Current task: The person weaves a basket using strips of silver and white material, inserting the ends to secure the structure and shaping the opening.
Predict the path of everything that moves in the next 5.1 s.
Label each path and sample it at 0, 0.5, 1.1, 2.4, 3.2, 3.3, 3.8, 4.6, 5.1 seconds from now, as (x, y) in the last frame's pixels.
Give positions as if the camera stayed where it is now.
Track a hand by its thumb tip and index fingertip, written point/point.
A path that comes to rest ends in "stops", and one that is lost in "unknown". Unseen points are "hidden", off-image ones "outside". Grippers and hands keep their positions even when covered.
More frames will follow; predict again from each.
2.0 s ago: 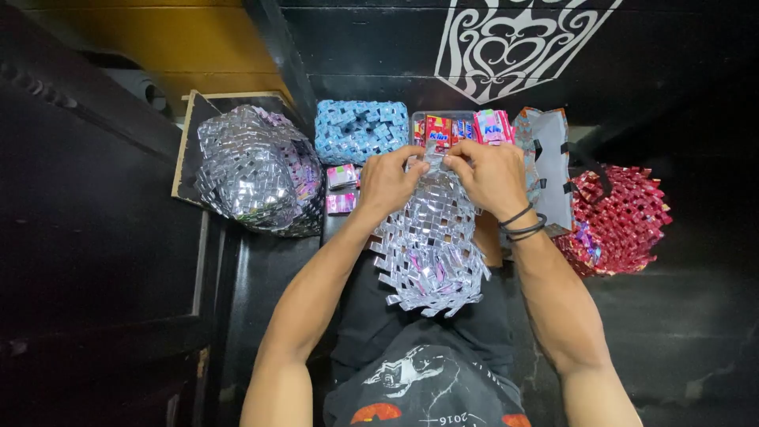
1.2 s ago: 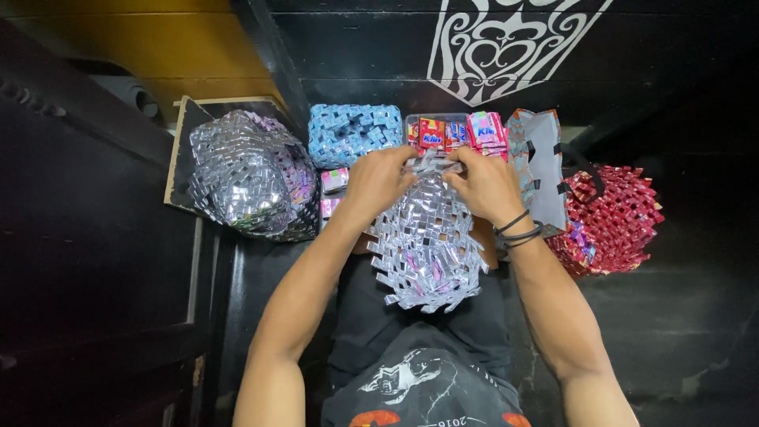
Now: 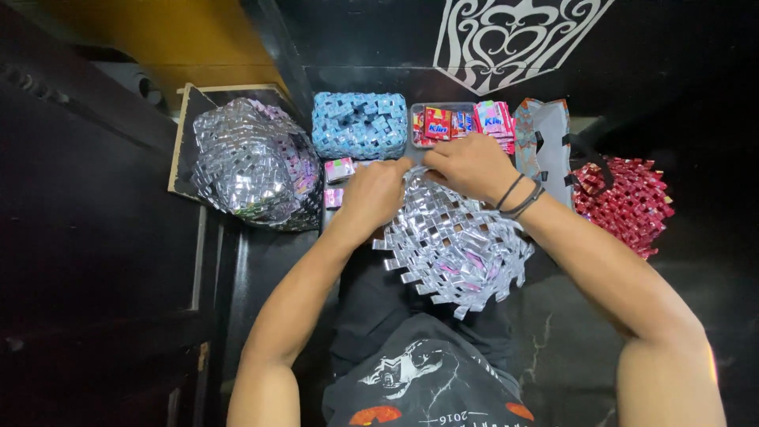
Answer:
unfinished silver woven basket: (453, 241) (433, 218) (453, 242) (450, 236) (447, 239) stops
folded silver strip: hidden (444, 188) (442, 182) (449, 175) (411, 180) stops
left hand: (394, 179)/(405, 171) (382, 160)/(389, 143) (386, 197)/(383, 188) (412, 161)/(399, 161) (397, 185)/(400, 179) (399, 186)/(399, 180) stops
right hand: (429, 170)/(436, 162) (455, 202)/(454, 203) (447, 178)/(439, 164) (454, 158)/(452, 151) (429, 182)/(427, 173) (429, 182)/(427, 174) (427, 182)/(426, 175) (427, 182)/(426, 176) (423, 181)/(420, 177)

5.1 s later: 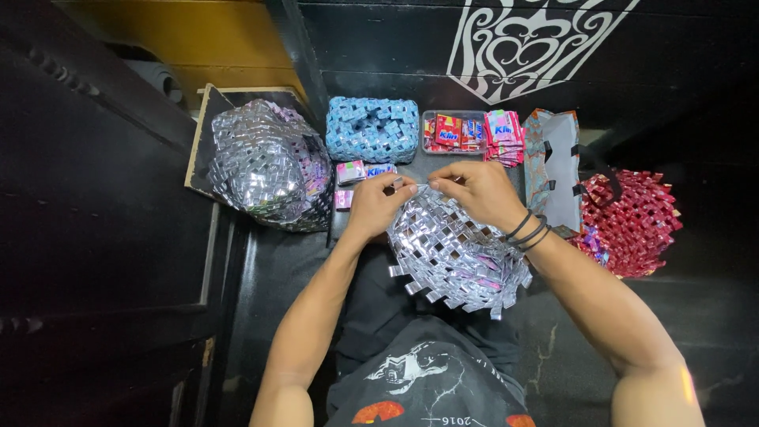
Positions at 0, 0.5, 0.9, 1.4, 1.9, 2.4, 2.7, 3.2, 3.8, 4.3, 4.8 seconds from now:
folded silver strip: (422, 186) (408, 180) (415, 169) hidden hidden hidden hidden hidden hidden hidden hidden
left hand: (415, 192)/(414, 187) (418, 196)/(416, 176) (414, 184)/(409, 174) (418, 181)/(417, 181) (420, 185)/(419, 179) (417, 180)/(415, 181) (417, 176)/(417, 180) (424, 174)/(425, 174) (428, 188)/(426, 182) (426, 192)/(422, 172) (421, 185)/(422, 180)
right hand: (437, 186)/(433, 182) (417, 173)/(418, 172) (430, 182)/(433, 179) (434, 185)/(439, 183) (434, 184)/(437, 183) (437, 189)/(439, 182) (443, 176)/(437, 178) (435, 181)/(434, 182) (434, 193)/(442, 180) (435, 188)/(433, 172) (439, 186)/(439, 179)

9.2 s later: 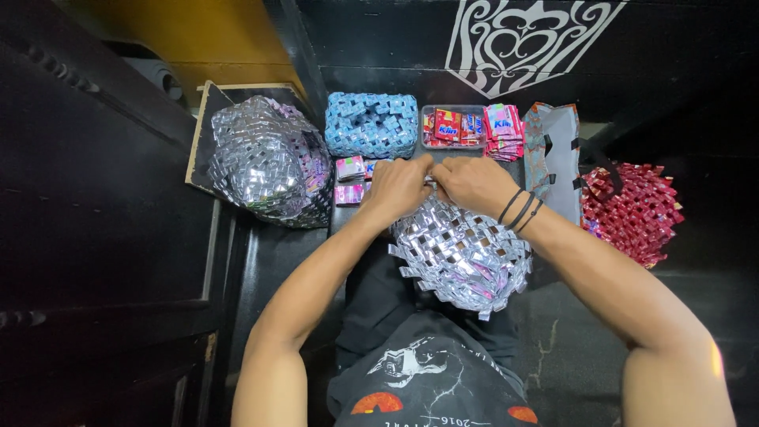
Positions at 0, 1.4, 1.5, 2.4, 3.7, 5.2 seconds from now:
unfinished silver woven basket: (459, 247) (454, 265) (453, 267) (459, 251) (458, 247) (444, 266)
left hand: (426, 186)/(425, 174) (430, 196)/(431, 193) (431, 198)/(434, 195) (445, 178)/(415, 161) (454, 161)/(454, 149) (431, 188)/(427, 189)
right hand: (436, 181)/(448, 179) (449, 195)/(458, 193) (450, 197)/(461, 197) (441, 178)/(443, 171) (445, 177)/(448, 175) (452, 184)/(467, 188)

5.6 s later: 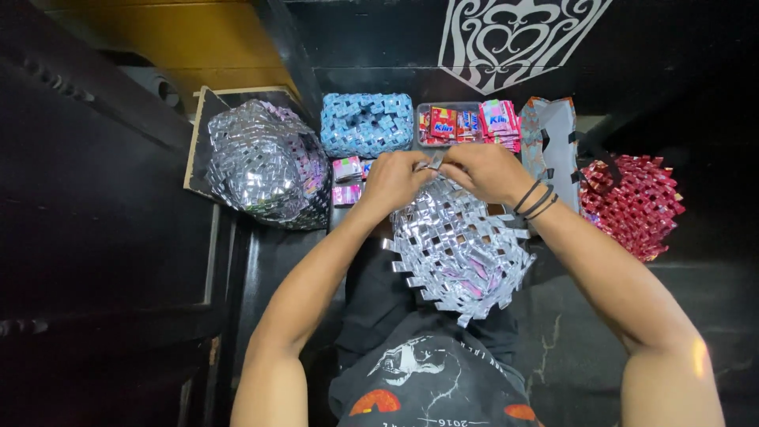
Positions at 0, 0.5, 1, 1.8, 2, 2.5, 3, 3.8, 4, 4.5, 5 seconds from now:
left hand: (429, 175)/(429, 169) (439, 168)/(429, 168) (439, 170)/(431, 168) (433, 171)/(432, 167) (428, 171)/(426, 170) (435, 178)/(435, 180) (442, 174)/(440, 170) (448, 181)/(442, 175) (447, 179)/(439, 175) (450, 179)/(431, 181) (444, 177)/(431, 179)
right hand: (446, 167)/(449, 166) (448, 160)/(447, 159) (442, 158)/(441, 151) (443, 167)/(455, 159) (438, 169)/(453, 164) (448, 174)/(463, 173) (453, 168)/(456, 164) (455, 163)/(455, 160) (455, 163)/(455, 159) (456, 155)/(455, 156) (454, 167)/(462, 166)

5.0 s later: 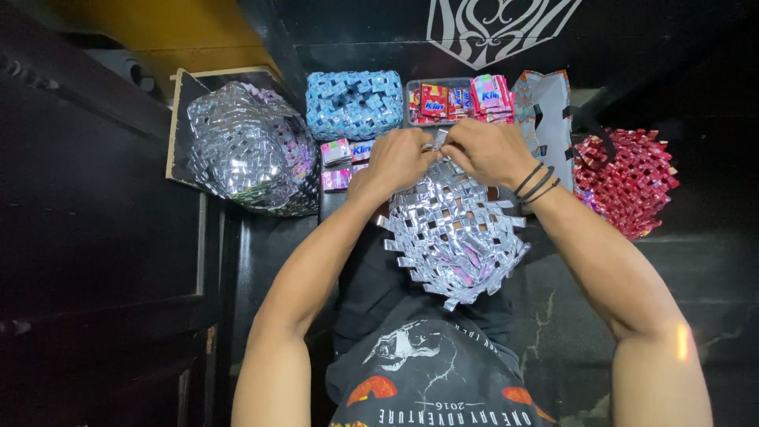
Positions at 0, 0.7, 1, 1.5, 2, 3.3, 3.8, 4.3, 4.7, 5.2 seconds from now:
unfinished silver woven basket: (453, 227) (452, 229) (449, 205) (441, 198) (446, 193) (445, 200) stops
folded silver strip: hidden hidden hidden hidden (451, 167) (418, 136) (412, 135) (409, 130) (403, 132) (400, 133)
left hand: (435, 158)/(421, 161) (430, 158)/(424, 157) (413, 128)/(412, 130) (409, 122)/(409, 122) (403, 126)/(401, 131) (399, 144)/(396, 148) (398, 143)/(398, 147) (402, 144)/(396, 152) stops
right hand: (445, 147)/(453, 145) (446, 143)/(462, 145) (459, 153)/(465, 151) (439, 205)/(440, 199) (445, 183)/(436, 165) (422, 141)/(423, 136) (424, 145)/(426, 143) (421, 124)/(419, 115) (412, 132)/(408, 101) (408, 135)/(406, 116)

